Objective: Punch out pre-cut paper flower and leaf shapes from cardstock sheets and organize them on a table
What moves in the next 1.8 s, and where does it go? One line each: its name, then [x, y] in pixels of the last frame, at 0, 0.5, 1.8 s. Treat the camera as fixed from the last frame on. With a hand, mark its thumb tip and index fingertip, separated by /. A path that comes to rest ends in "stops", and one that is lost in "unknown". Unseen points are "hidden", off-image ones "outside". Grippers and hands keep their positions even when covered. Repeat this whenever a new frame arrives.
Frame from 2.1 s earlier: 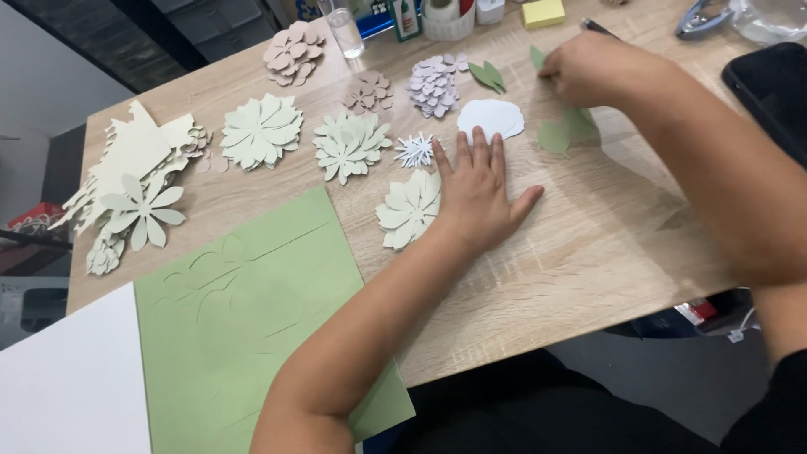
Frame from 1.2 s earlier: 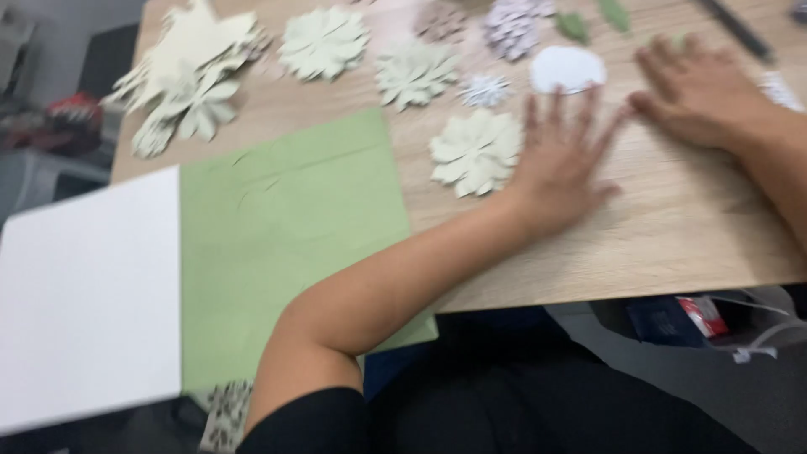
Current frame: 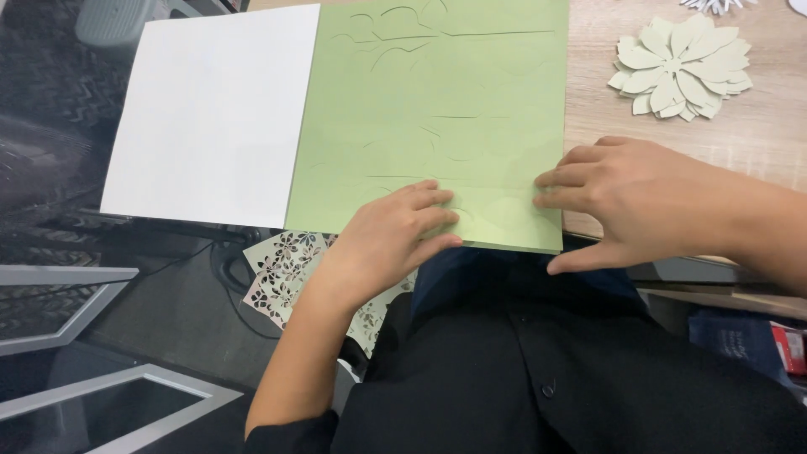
green pre-cut cardstock sheet: [431, 124] [432, 118] [424, 85]
left hand: [458, 243]/[452, 223] [454, 232]/[455, 220] [426, 146]/[422, 154]
right hand: [553, 265]/[538, 200] [562, 252]/[536, 202] [508, 179]/[524, 121]

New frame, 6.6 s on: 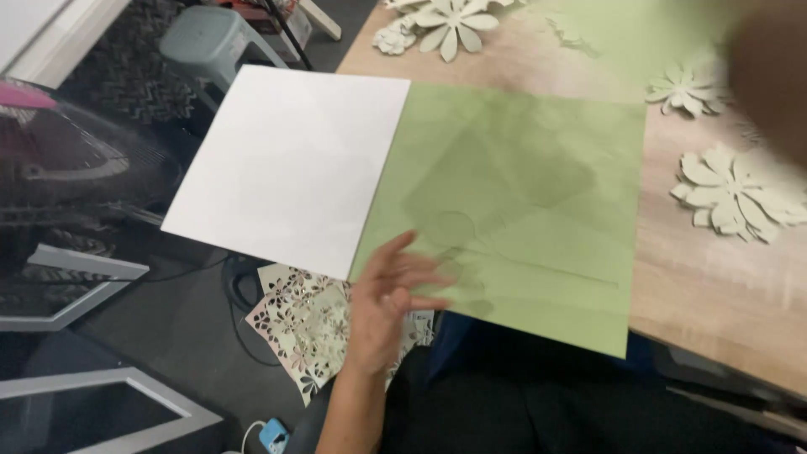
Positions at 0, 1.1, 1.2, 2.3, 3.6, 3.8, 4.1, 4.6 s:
green pre-cut cardstock sheet: [630, 32] [540, 182] [540, 188] [523, 195] [477, 200] [472, 190] [504, 197] [515, 194]
green paper leafy branch: hidden [480, 226] [484, 220] [475, 244] [433, 226] [427, 221] hidden hidden
large round green paper leaf: hidden [484, 291] [477, 285] [494, 307] outside outside outside hidden
small round green paper leaf: hidden hidden hidden hidden [411, 269] [406, 268] [420, 270] [448, 272]
left hand: [395, 288]/[411, 234] [499, 306]/[475, 262] [496, 305]/[470, 262] [480, 287]/[471, 262] [421, 285]/[411, 260] [420, 286]/[403, 265] [450, 293]/[424, 304] [466, 288]/[449, 269]
right hand: [642, 114]/[620, 131] [544, 271]/[520, 234] [543, 259]/[522, 218] [515, 310]/[521, 312] outside outside outside [486, 284]/[475, 264]

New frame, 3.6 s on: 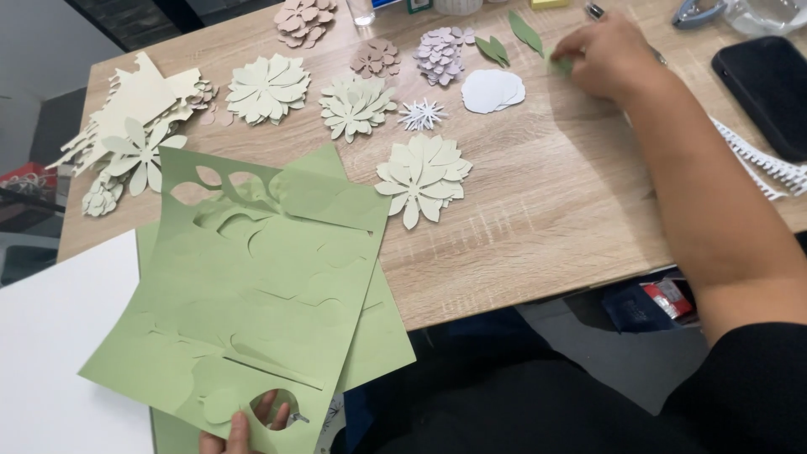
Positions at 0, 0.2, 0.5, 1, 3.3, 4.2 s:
green pre-cut cardstock sheet: [252, 296] [243, 291] [250, 293] [225, 301] [243, 303] [246, 321]
green paper leafy branch: [221, 349] [213, 349] hidden hidden [243, 383] [253, 389]
left hand: [236, 414]/[220, 393] [236, 415]/[216, 403] [251, 410]/[230, 440] [247, 404]/[225, 396] [205, 421]/[183, 426] [228, 446]/[189, 408]
right hand: [578, 48]/[553, 54] [614, 42]/[574, 37] [586, 75]/[556, 76] [245, 397]/[235, 381] [380, 199]/[361, 215] [294, 349]/[267, 325]

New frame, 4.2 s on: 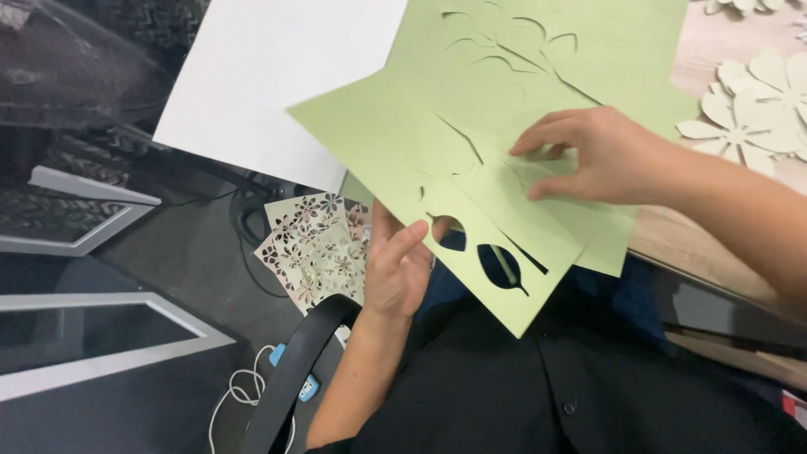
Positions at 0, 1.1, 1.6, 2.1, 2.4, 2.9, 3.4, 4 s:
green paper leafy branch: [464, 195] [457, 197] [449, 187] [462, 185] [471, 186] [465, 177] [464, 176] [454, 184]
left hand: [425, 223]/[402, 173] [432, 209]/[420, 183] [428, 209]/[421, 175] [452, 217]/[435, 177] [439, 221]/[443, 176] [476, 201]/[436, 165] [471, 178]/[435, 154] [461, 181]/[450, 173]
right hand: [530, 188]/[515, 151] [479, 201]/[480, 190] [486, 184]/[482, 178] [482, 152]/[478, 106] [486, 145]/[486, 93] [492, 143]/[488, 99] [493, 139]/[494, 99] [491, 147]/[482, 98]

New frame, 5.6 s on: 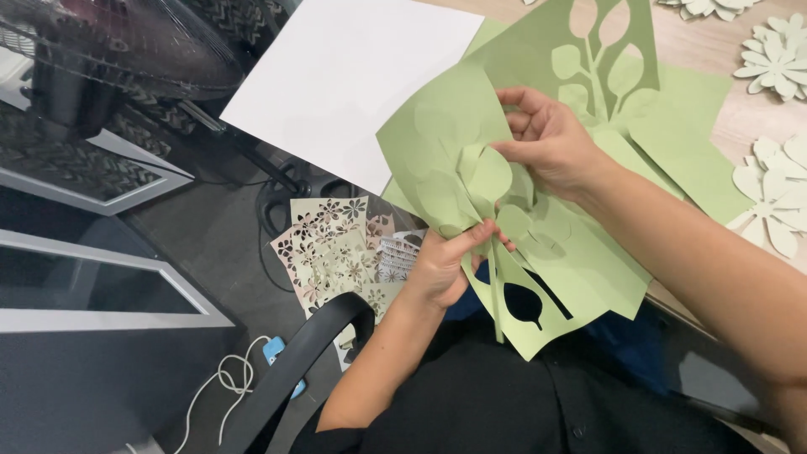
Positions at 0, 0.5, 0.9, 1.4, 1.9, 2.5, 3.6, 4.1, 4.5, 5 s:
green pre-cut cardstock sheet: [536, 170] [521, 174] [527, 174] [522, 177] [523, 178] [520, 174] [516, 172] [512, 172] [510, 170] [513, 165]
left hand: [490, 223]/[493, 216] [498, 219]/[491, 204] [487, 218]/[472, 188] [472, 178]/[357, 147] [485, 206]/[428, 181] [478, 209]/[434, 179] [423, 155]/[427, 122] [432, 165]/[431, 134] [438, 162]/[423, 131] [425, 155]/[416, 129]
right hand: [488, 152]/[486, 100] [478, 197]/[469, 166] [483, 206]/[468, 175] [477, 186]/[473, 166] [479, 188]/[472, 165] [479, 181]/[475, 172] [464, 149]/[454, 133] [463, 141]/[462, 126] [455, 162]/[456, 140] [463, 125]/[461, 111]

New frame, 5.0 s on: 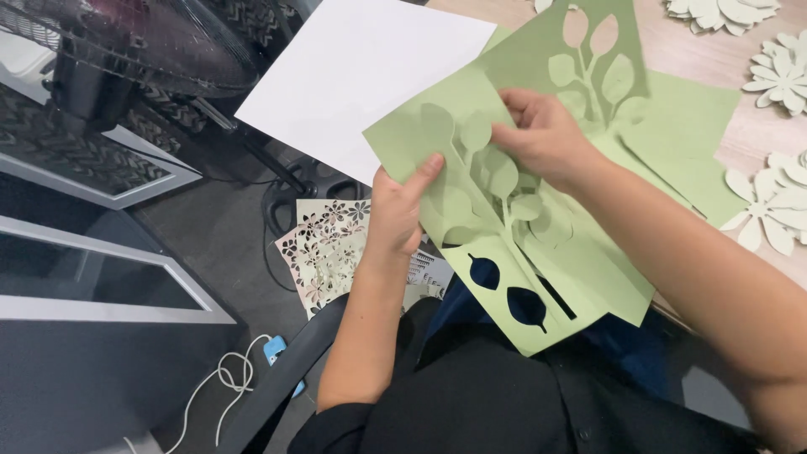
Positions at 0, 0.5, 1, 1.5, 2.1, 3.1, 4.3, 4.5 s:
green pre-cut cardstock sheet: [523, 170] [532, 178] [527, 189] [540, 180] [533, 179] [540, 187] [544, 177] [545, 179]
green paper leafy branch: [492, 202] [485, 197] [477, 199] [471, 186] [466, 185] [469, 168] [469, 177] [467, 182]
left hand: [438, 157]/[429, 132] [427, 146]/[425, 130] [394, 140]/[407, 131] [405, 149]/[409, 151] [430, 163]/[416, 151] [429, 145]/[433, 146] [439, 175]/[415, 163] [438, 169]/[416, 164]
right hand: [476, 130]/[474, 116] [436, 121]/[447, 111] [440, 160]/[440, 95] [442, 180]/[445, 144] [437, 182]/[441, 167] [431, 173]/[443, 164] [453, 200]/[460, 184] [448, 206]/[457, 187]

